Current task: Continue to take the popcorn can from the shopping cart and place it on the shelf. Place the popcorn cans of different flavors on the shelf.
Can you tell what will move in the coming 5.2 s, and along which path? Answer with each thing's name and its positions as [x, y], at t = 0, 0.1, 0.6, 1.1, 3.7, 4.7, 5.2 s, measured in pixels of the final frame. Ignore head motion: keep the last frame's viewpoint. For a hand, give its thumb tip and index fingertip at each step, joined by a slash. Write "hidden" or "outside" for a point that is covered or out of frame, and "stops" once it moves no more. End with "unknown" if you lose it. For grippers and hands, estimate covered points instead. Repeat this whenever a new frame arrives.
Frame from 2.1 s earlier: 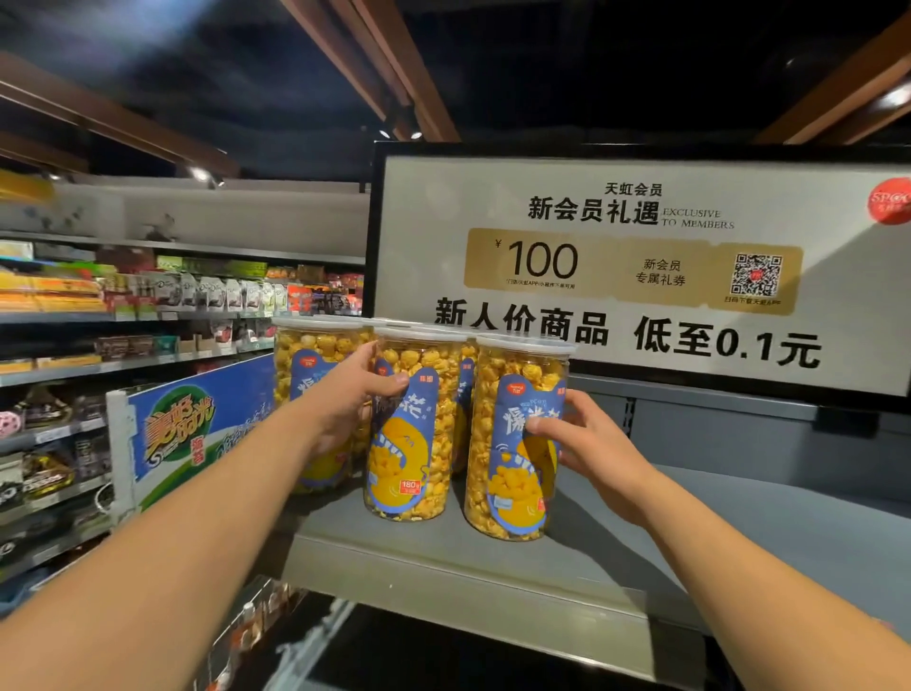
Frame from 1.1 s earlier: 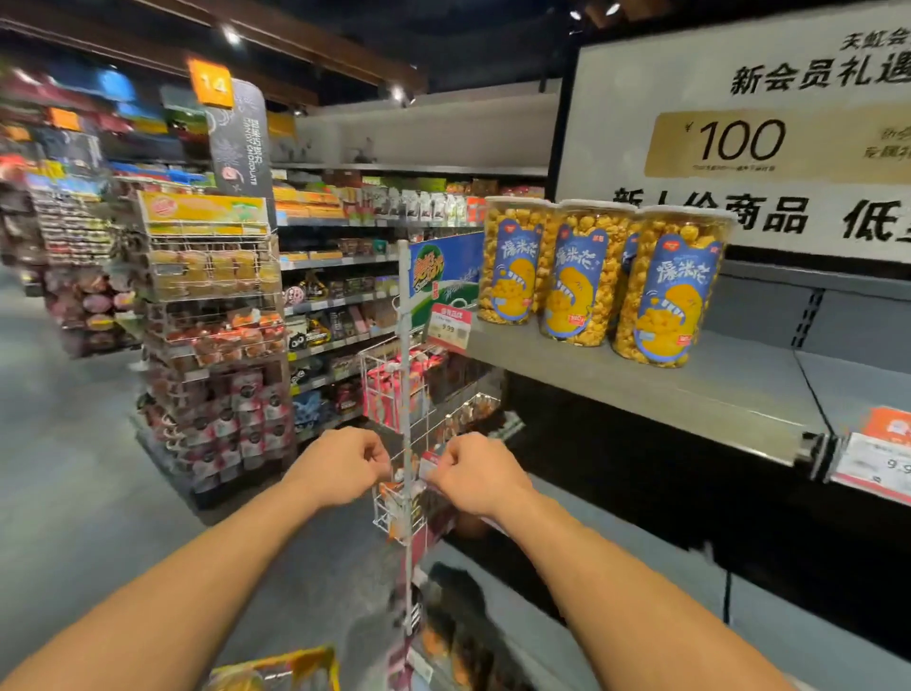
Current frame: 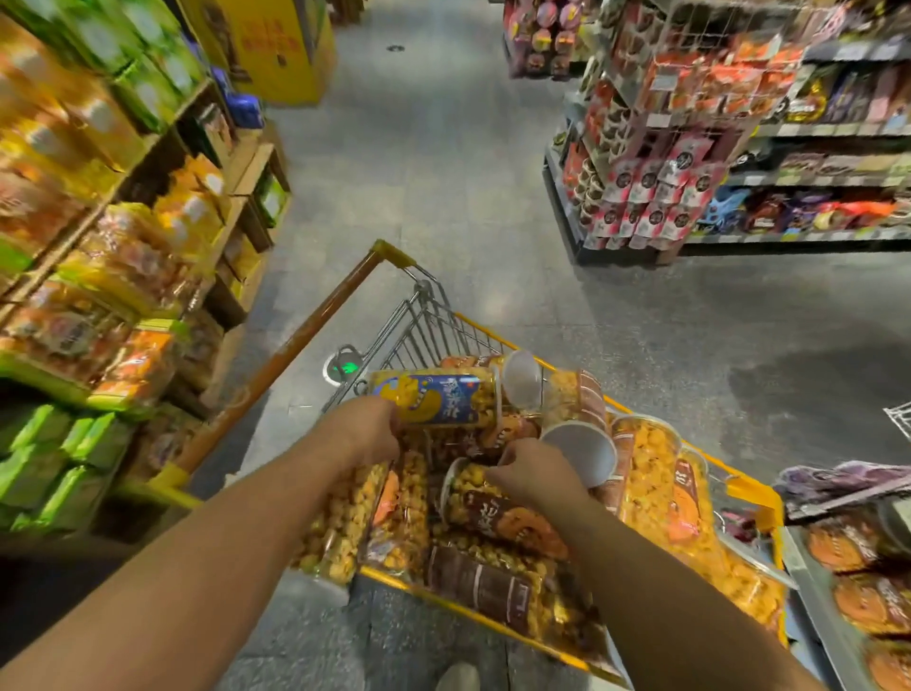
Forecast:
blue-label popcorn can: [342, 516] [342, 516] [343, 506] [356, 414] outside outside outside
blue-label popcorn can: [438, 396] [438, 396] [428, 393] [469, 376] outside outside outside
left hand: [394, 447]/[392, 435] [383, 452]/[371, 427] [381, 492]/[320, 426] [382, 438]/[355, 373] outside outside outside
right hand: [483, 469]/[502, 480] [466, 468]/[483, 477] [452, 416]/[442, 355] [484, 402]/[489, 349] outside outside outside

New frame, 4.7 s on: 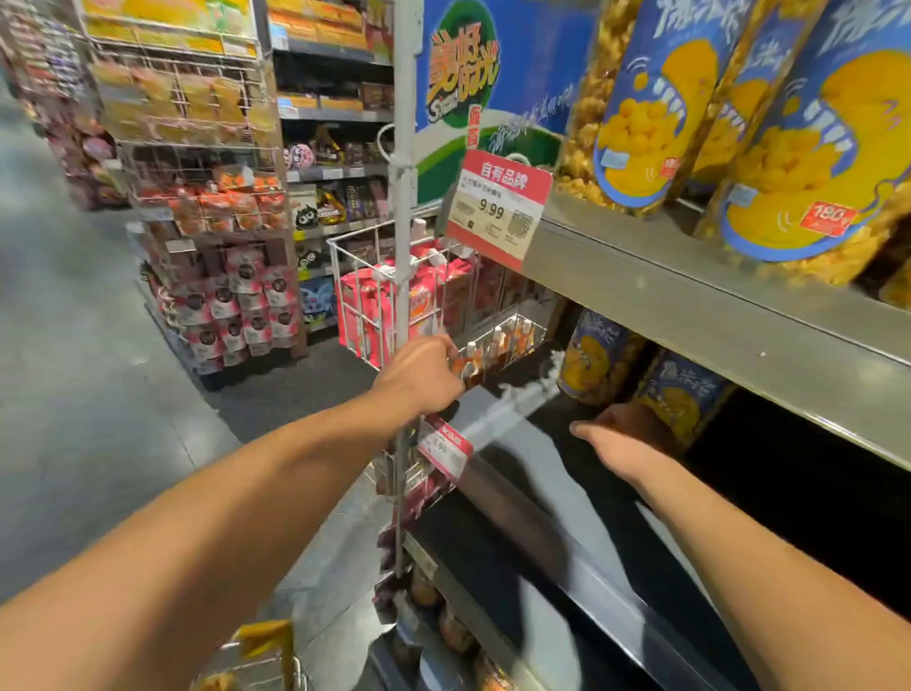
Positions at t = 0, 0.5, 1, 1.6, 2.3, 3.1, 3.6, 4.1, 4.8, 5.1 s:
left hand: [453, 383]/[456, 367] [172, 544]/[171, 511] outside outside outside unknown
right hand: [570, 422]/[578, 441] [193, 539]/[217, 542] outside outside outside unknown

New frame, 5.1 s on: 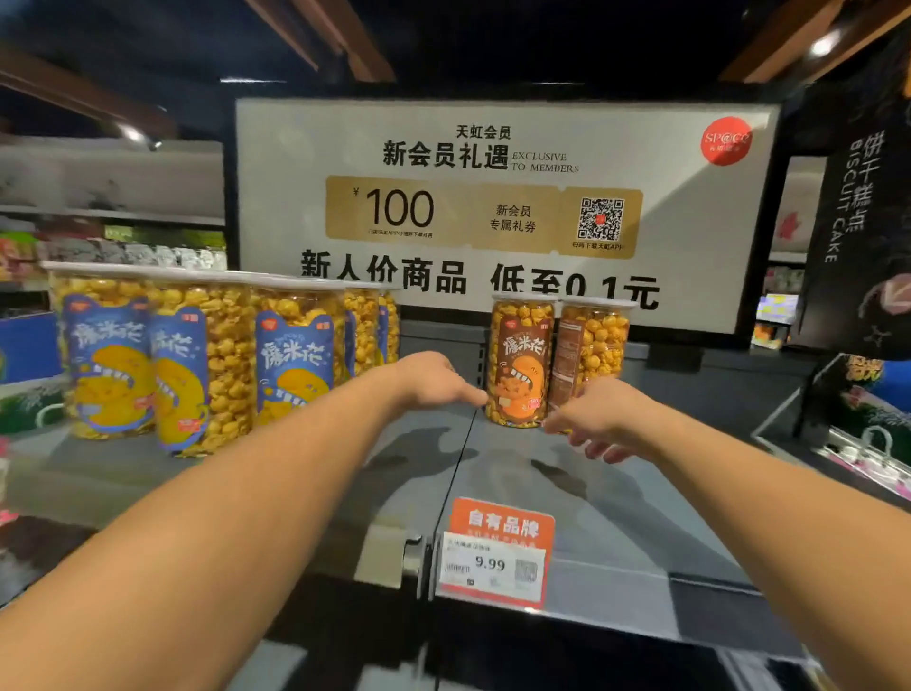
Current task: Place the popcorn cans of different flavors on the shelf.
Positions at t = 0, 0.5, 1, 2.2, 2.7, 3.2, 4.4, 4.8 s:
brown-label popcorn can: hidden hidden hidden hidden hidden hidden [427, 565] [588, 326]
brown-label popcorn can: hidden hidden hidden hidden hidden hidden outside [843, 379]
left hand: [493, 389]/[459, 380] outside unknown
right hand: [539, 425]/[565, 429] outside/[88, 657] unknown

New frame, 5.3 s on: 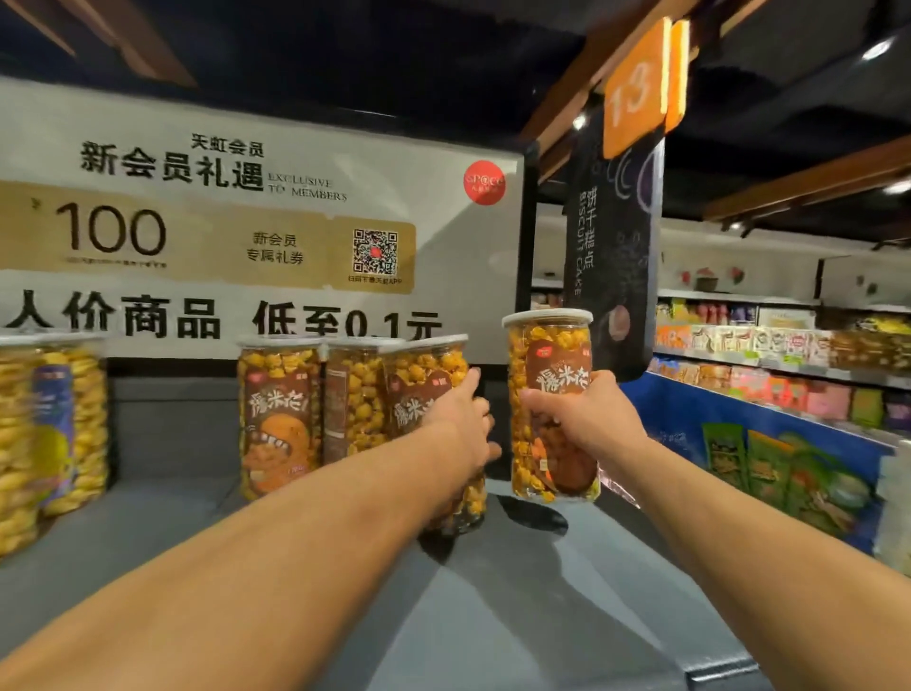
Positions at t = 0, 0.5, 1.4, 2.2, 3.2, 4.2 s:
brown-label popcorn can: [434, 432] [454, 416] [456, 396] stops
brown-label popcorn can: [552, 406] [531, 416] [529, 409] stops
left hand: [446, 469]/[495, 440] [461, 442]/[489, 427] [262, 627]/[255, 546] unknown
right hand: [516, 391]/[576, 379] [502, 410]/[547, 397] [342, 553]/[380, 538] unknown

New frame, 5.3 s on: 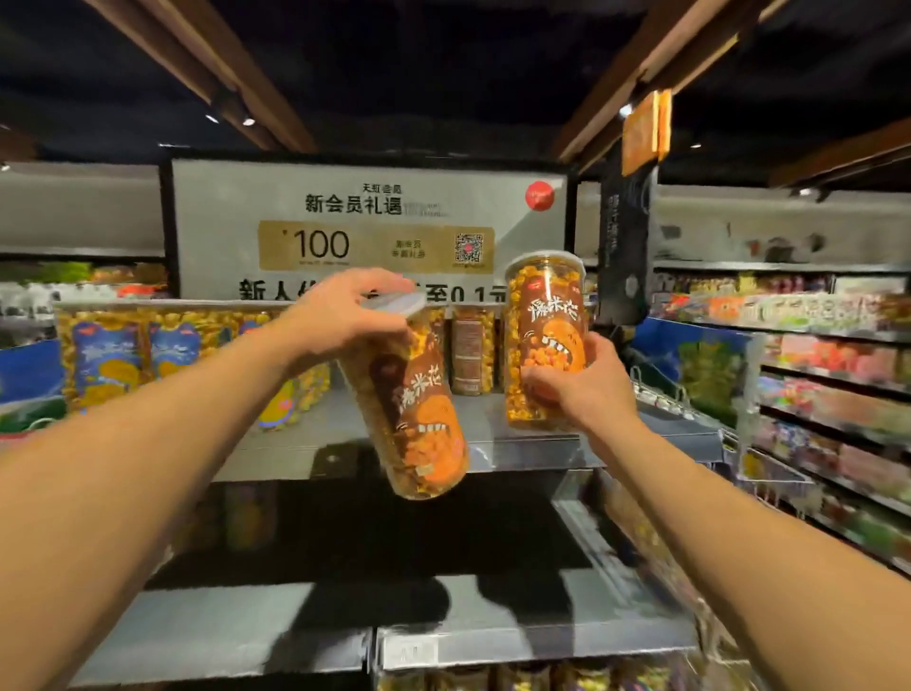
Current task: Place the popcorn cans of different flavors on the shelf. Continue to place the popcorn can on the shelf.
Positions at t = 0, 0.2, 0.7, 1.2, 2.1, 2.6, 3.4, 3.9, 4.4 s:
brown-label popcorn can: [403, 396] [434, 332] [414, 354] stops
brown-label popcorn can: [545, 339] [551, 327] [494, 343] [480, 351] [467, 350] stops
left hand: [410, 331]/[421, 294] [436, 272]/[448, 246] [431, 311]/[446, 292] [417, 315]/[448, 300] [398, 324]/[395, 290] [176, 526]/[168, 523] unknown
right hand: [517, 368]/[580, 333] [521, 352]/[582, 314] [478, 363]/[522, 328] [466, 376]/[506, 340] [466, 379]/[485, 381] [240, 540]/[254, 534] outside outside outside

